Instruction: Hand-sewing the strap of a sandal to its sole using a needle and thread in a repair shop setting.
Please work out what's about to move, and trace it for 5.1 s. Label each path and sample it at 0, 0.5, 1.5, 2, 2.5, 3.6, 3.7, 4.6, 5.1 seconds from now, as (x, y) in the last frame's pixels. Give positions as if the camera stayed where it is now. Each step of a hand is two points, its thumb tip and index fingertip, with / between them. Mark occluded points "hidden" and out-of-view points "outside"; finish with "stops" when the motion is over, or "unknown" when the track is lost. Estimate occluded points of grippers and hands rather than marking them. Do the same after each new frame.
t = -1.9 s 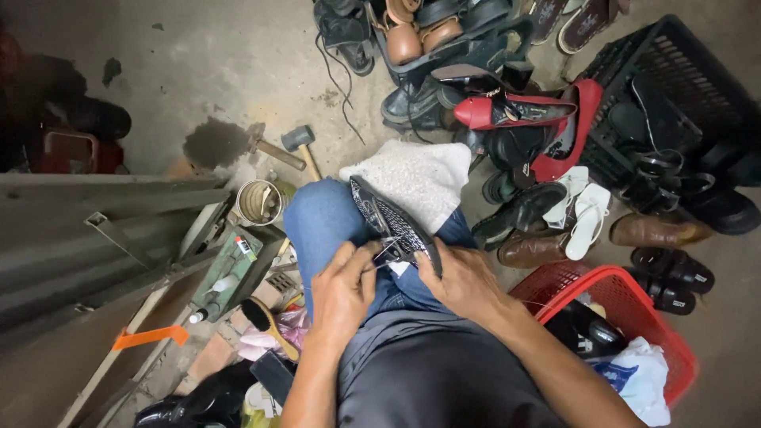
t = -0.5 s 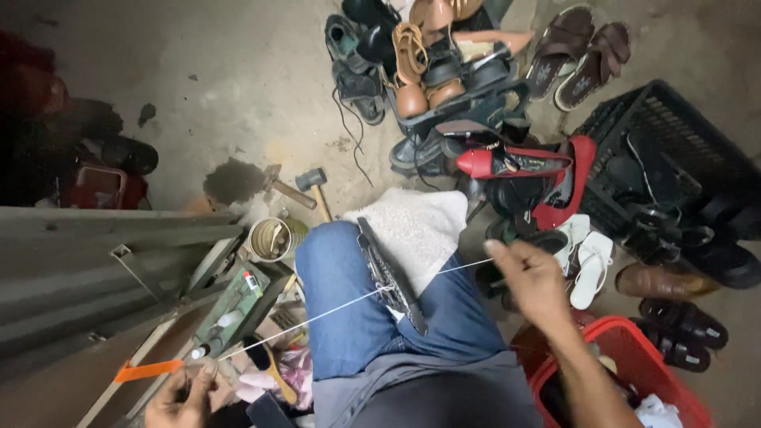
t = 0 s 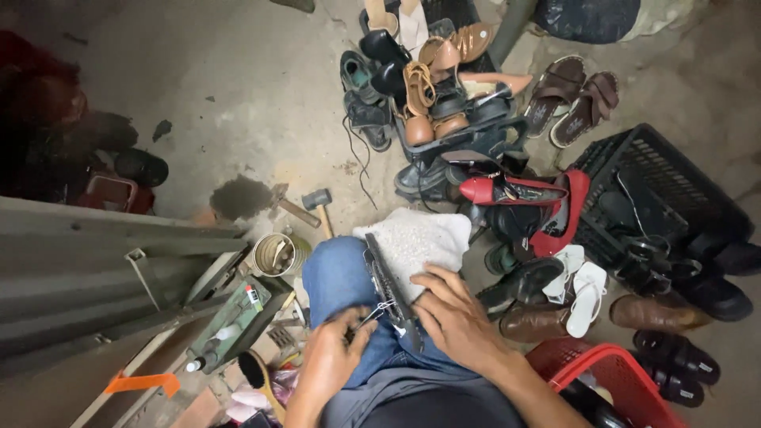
black sandal with white stitching: (394, 291) (398, 294) (412, 284) (418, 273) (418, 270) (384, 268) (373, 279) (377, 285) (374, 290)
white sewing thread: (380, 309) (397, 329) (350, 340) (350, 340) (350, 340) (416, 294) (386, 282) (390, 299) (349, 320)
sewing awl needle: (359, 325) (373, 324) (401, 323) (416, 305) (414, 302) hidden hidden hidden (324, 344)
left hand: (374, 326)/(369, 313) (387, 343)/(401, 323) (396, 338)/(409, 338) (409, 326)/(419, 302) (409, 321)/(419, 292) (376, 303)/(388, 300) (356, 306)/(361, 308) (368, 314)/(368, 314) (361, 348)/(332, 351)
right hand: (418, 308)/(423, 311) (459, 322)/(436, 332) (449, 318)/(460, 318) (450, 294)/(469, 327) (451, 292)/(469, 325) (407, 316)/(411, 295) (446, 259)/(451, 256) (399, 299)/(385, 289) (413, 315)/(406, 329)

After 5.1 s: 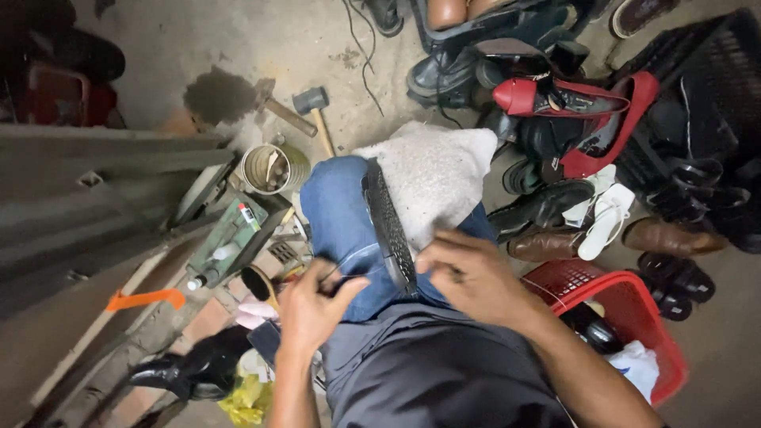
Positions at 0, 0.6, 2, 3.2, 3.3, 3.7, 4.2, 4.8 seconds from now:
black sandal with white stitching: (389, 228) (406, 223) (422, 206) (395, 218) (395, 218) (412, 215) (427, 207) (435, 199)
white sewing thread: (357, 253) (392, 229) (417, 224) (372, 246) (385, 244) (338, 262) (329, 257) (329, 257)
sewing awl needle: (329, 277) (380, 246) (399, 237) (367, 258) (364, 260) (384, 253) (409, 244) (440, 233)
left hand: (370, 281)/(338, 284) (395, 252)/(386, 240) (404, 226)/(406, 227) (345, 264)/(337, 237) (383, 264)/(374, 233) (404, 265)/(421, 241) (392, 256)/(399, 231) (428, 252)/(448, 232)
right hand: (434, 259)/(425, 275) (422, 258)/(421, 221) (438, 231)/(451, 239) (526, 255)/(485, 270) (461, 277)/(439, 257) (439, 278)/(449, 264) (484, 236)/(485, 254) (479, 220)/(476, 237)

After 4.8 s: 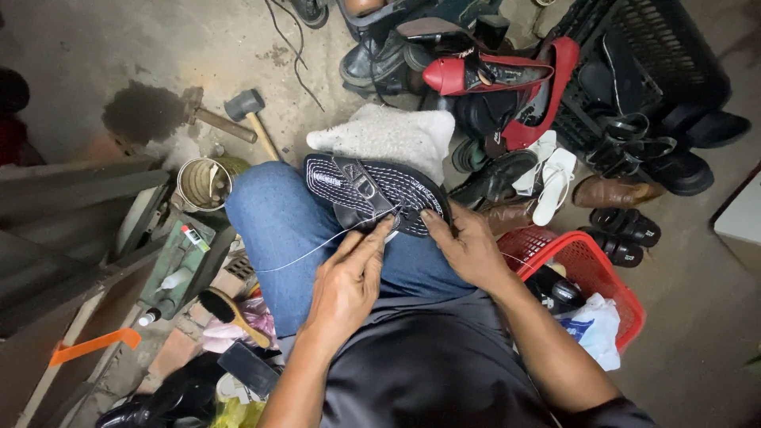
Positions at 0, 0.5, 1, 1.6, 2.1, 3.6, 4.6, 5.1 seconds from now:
black sandal with white stitching: (376, 194) (371, 201) (354, 204) (335, 220) (330, 222) (324, 232) (347, 216) (377, 212)
white sewing thread: (321, 246) (321, 246) (389, 216) (353, 231) (346, 231) (305, 266) (350, 252) (301, 262)
sewing awl needle: (386, 228) hidden hidden hidden hidden (285, 287) (340, 283) (344, 271)
left hand: (378, 249)/(394, 226) (352, 255)/(378, 235) (345, 243)/(365, 232) (321, 247)/(326, 260) (313, 251)/(320, 266) (313, 282)/(297, 298) (357, 266)/(352, 296) (373, 225)/(378, 226)
right hand: (423, 209)/(424, 226) (397, 238)/(410, 237) (376, 246)/(387, 238) (377, 248)/(369, 250) (430, 193)/(441, 151) (389, 258)/(374, 278) (379, 243)/(386, 238) (425, 228)/(439, 254)

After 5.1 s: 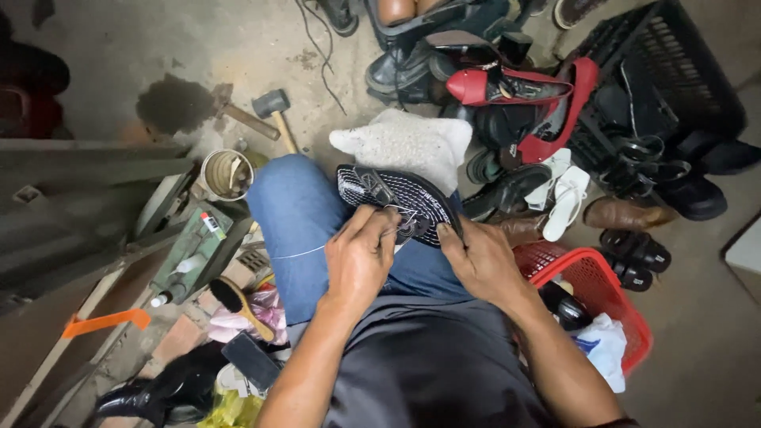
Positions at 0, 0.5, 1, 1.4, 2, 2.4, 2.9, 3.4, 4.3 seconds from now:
black sandal with white stitching: (398, 204) (397, 203) (394, 203) (392, 205) (395, 203) (394, 202) (418, 224) (419, 209) (424, 217)
white sewing thread: (321, 247) (331, 249) (394, 223) (465, 198) (408, 228) (408, 224) (406, 238) (347, 241) (347, 241)
sewing awl needle: (362, 259) (365, 249) (369, 240) hidden hidden hidden (375, 256) (387, 231) (408, 242)
left hand: (393, 218)/(398, 219) (252, 293)/(258, 297) (386, 241)/(378, 221) (394, 246)/(407, 233) (394, 242)/(409, 230) (395, 238)/(408, 229) (393, 258)/(390, 238) (389, 265)/(390, 226) (399, 265)/(413, 232)
right hand: (443, 224)/(454, 251) (436, 231)/(452, 243) (433, 224)/(453, 241) (518, 179)/(522, 210) (454, 242)/(453, 237) (449, 236)/(446, 238) (473, 218)/(488, 240) (475, 200)/(476, 237) (469, 220)/(474, 239)

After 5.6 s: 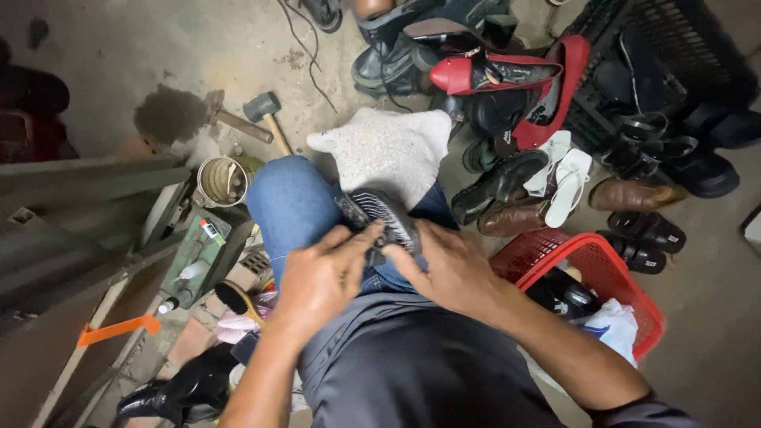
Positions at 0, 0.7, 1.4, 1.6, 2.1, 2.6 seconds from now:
black sandal with white stitching: (380, 226) (329, 235) (336, 240) (340, 240) stops
white sewing thread: (276, 258) (354, 240) (354, 244) (358, 247) (328, 254) (337, 240)
sewing awl needle: hidden hidden (308, 257) (299, 261) (296, 283) (298, 269)
left hand: (364, 255)/(386, 235) (310, 246)/(318, 247) (325, 251)/(318, 257) (328, 262)/(294, 266) (324, 271)/(306, 289) (317, 254)/(327, 270)
right hand: (385, 249)/(403, 233) (372, 246)/(364, 247) (364, 255)/(343, 229) (369, 243)/(354, 211) (394, 255)/(384, 268) (359, 265)/(357, 214)

